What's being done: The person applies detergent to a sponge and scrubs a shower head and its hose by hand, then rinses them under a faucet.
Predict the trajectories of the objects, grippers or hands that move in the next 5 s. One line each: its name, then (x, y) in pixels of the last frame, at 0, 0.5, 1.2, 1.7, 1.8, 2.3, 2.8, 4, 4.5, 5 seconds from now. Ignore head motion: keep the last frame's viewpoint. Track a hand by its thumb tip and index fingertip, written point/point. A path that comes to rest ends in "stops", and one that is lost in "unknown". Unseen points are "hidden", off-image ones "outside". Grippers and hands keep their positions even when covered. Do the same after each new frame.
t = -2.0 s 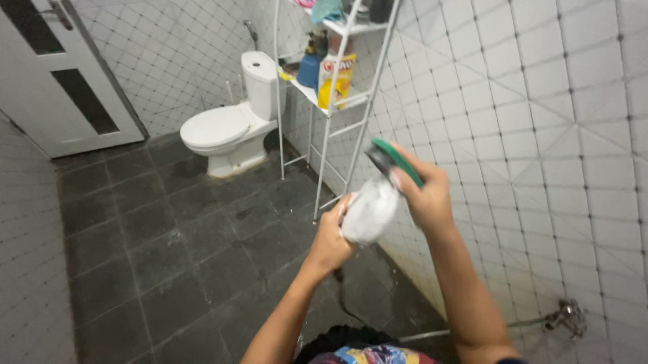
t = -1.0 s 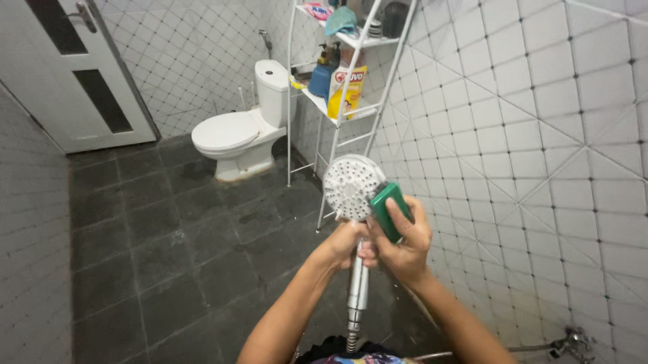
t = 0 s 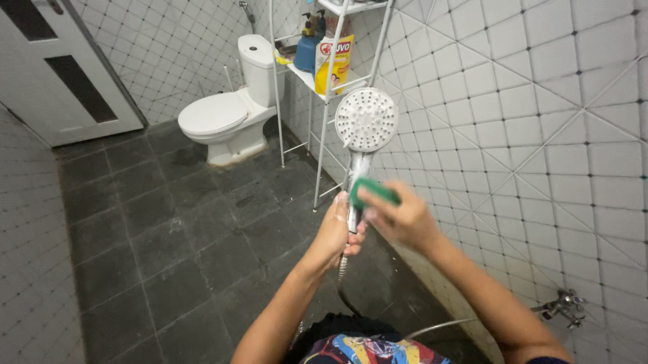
chrome handheld shower head with hose: (364, 131) (383, 122) (382, 122) (388, 155) (392, 159) (408, 144) (391, 172) (379, 181) (390, 160) (379, 151)
green scrub brush: (373, 193) (369, 184) (363, 212) (375, 177) (377, 183) (397, 162) (421, 137) (389, 133) (417, 112) (401, 112)
left hand: (345, 196)/(360, 200) (332, 182)/(368, 200) (320, 178)/(364, 193) (373, 240)/(366, 222) (374, 243)/(365, 221) (380, 243)/(366, 216) (375, 246)/(359, 213) (371, 238)/(365, 227) (369, 241)/(365, 226) (371, 233)/(363, 222)
right hand: (367, 208)/(363, 186) (370, 202)/(363, 180) (363, 217)/(355, 195) (369, 188)/(364, 168) (367, 198)/(363, 180) (383, 178)/(386, 160) (404, 157)/(411, 134) (375, 163)/(379, 139) (393, 138)/(400, 121) (381, 137)/(388, 120)

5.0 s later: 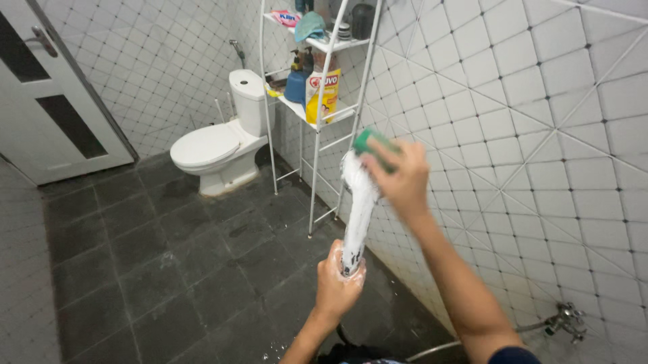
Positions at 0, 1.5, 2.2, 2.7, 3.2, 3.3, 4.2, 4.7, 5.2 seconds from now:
chrome handheld shower head with hose: (360, 184) (367, 170) (362, 168) (366, 214) (349, 204) (337, 202) (356, 170) (354, 173) (314, 173)
green scrub brush: (376, 149) (357, 192) (366, 185) (388, 163) (364, 152) (355, 158) (379, 144) (380, 132) (343, 194)
left hand: (361, 264)/(352, 253) (361, 265)/(355, 254) (353, 280)/(347, 265) (339, 277)/(335, 256) (330, 276)/(320, 256) (328, 261)/(315, 243) (352, 256)/(351, 253) (350, 268)/(353, 266) (326, 222)/(348, 240)
right hand: (360, 172)/(365, 156) (353, 207)/(350, 193) (361, 205)/(360, 191) (369, 189)/(376, 168) (352, 166)/(358, 143) (347, 166)/(351, 142) (367, 160)/(369, 140) (374, 150)/(382, 124) (338, 202)/(344, 177)

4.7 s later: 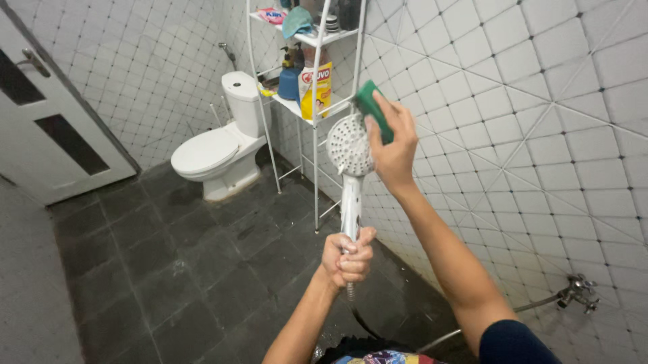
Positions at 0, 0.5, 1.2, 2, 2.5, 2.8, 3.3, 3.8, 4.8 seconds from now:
chrome handheld shower head with hose: (350, 154) (313, 156) (259, 58) (232, 63) (244, 70) (273, 61) (287, 73) (301, 72) (283, 54)
green scrub brush: (373, 110) (340, 175) (357, 141) (351, 186) (357, 176) (356, 159) (365, 159) (336, 177) (380, 155)
left hand: (349, 245)/(353, 244) (327, 203)/(350, 220) (313, 88)/(331, 115) (250, 87)/(295, 116) (260, 78)/(296, 112) (288, 82)/(319, 113) (312, 86)/(333, 117) (320, 82)/(337, 113) (297, 76)/(336, 115)
right hand: (368, 129)/(373, 102) (336, 183)/(341, 158) (367, 148)/(370, 119) (348, 189)/(350, 160) (360, 189)/(355, 165) (352, 183)/(345, 161) (354, 180)/(346, 167) (349, 186)/(340, 178) (361, 183)/(366, 157)

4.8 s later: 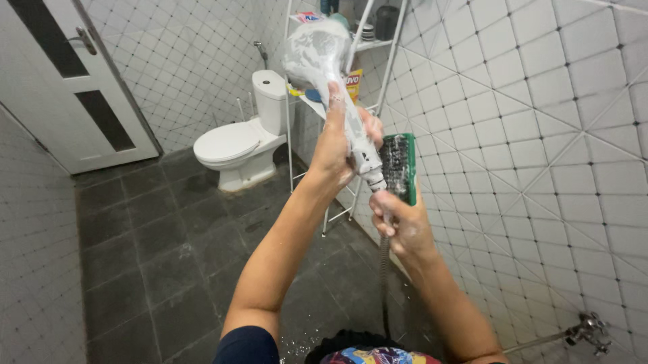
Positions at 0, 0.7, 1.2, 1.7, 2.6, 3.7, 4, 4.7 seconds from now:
chrome handheld shower head with hose: (322, 65) (279, 58) (318, 33) (375, 28) (384, 29) (357, 30) (358, 28) (308, 33)
green scrub brush: (399, 168) (400, 164) (431, 166) (417, 173) (406, 180) (385, 178) (384, 176) (391, 168)
left hand: (332, 86)/(363, 125) (345, 83)/(346, 82) (352, 63)/(365, 89) (400, 66)/(395, 82) (400, 62)/(392, 85) (375, 64)/(371, 75) (377, 63)/(372, 79) (354, 59)/(359, 77)
right hand: (378, 192)/(384, 169) (383, 179)/(391, 156) (450, 174)/(434, 143) (410, 195)/(398, 182) (413, 195)/(384, 202) (397, 180)/(360, 201) (397, 184)/(360, 204) (389, 189)/(397, 170)

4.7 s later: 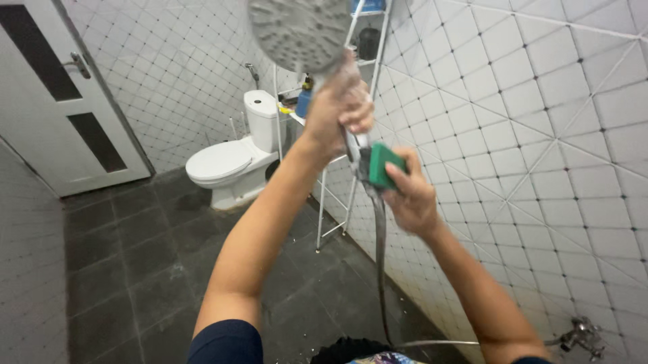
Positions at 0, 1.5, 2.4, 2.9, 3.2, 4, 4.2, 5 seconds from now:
chrome handheld shower head with hose: (304, 35) (333, 24) (338, 24) (261, 115) (324, 171) (336, 216) (340, 228) (348, 221)
green scrub brush: (383, 167) (404, 164) (392, 150) (385, 166) (373, 154) (357, 166) (367, 135) (377, 182)
left hand: (347, 62)/(352, 79) (366, 42)/(358, 72) (388, 117)/(387, 115) (341, 109)/(361, 121) (342, 132)/(364, 132) (328, 104)/(361, 98) (353, 122)/(385, 117) (328, 85)/(359, 96)
right hand: (381, 189)/(388, 168) (404, 172)/(406, 140) (371, 165)/(388, 143) (364, 176)/(385, 160) (372, 157)/(381, 137) (352, 174)/(358, 141) (366, 157)/(376, 126) (371, 190)/(384, 161)

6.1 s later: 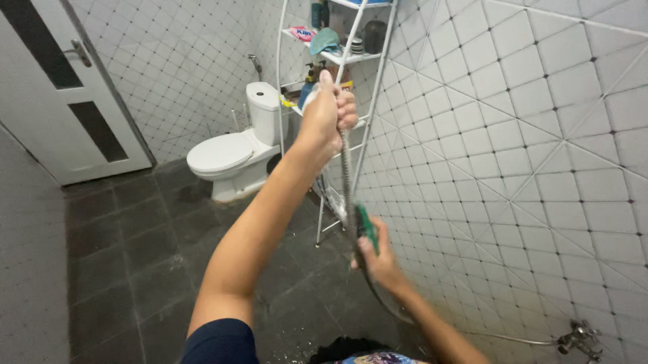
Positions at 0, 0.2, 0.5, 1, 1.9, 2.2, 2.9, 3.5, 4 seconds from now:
chrome handheld shower head with hose: (333, 200) (331, 224) (341, 223) (364, 210) (348, 190) (350, 193) (359, 190) (354, 202) (362, 170)
green scrub brush: (364, 230) (387, 170) (371, 235) (361, 225) (368, 229) (350, 259) (356, 203) (360, 159) (342, 194)
left hand: (327, 72)/(338, 92) (381, 113)/(390, 124) (372, 100)/(362, 116) (381, 110)/(377, 141) (330, 262)/(341, 266) (331, 269)/(342, 264) (344, 273)/(346, 273) (340, 272)/(343, 271) (334, 249)/(337, 247)
right hand: (359, 235)/(365, 211) (387, 184)/(381, 169) (383, 225)/(364, 207) (374, 200)/(346, 213) (350, 237)/(362, 222) (346, 273)/(339, 241) (348, 217)/(341, 195) (347, 184)/(344, 162) (332, 219)/(323, 197)

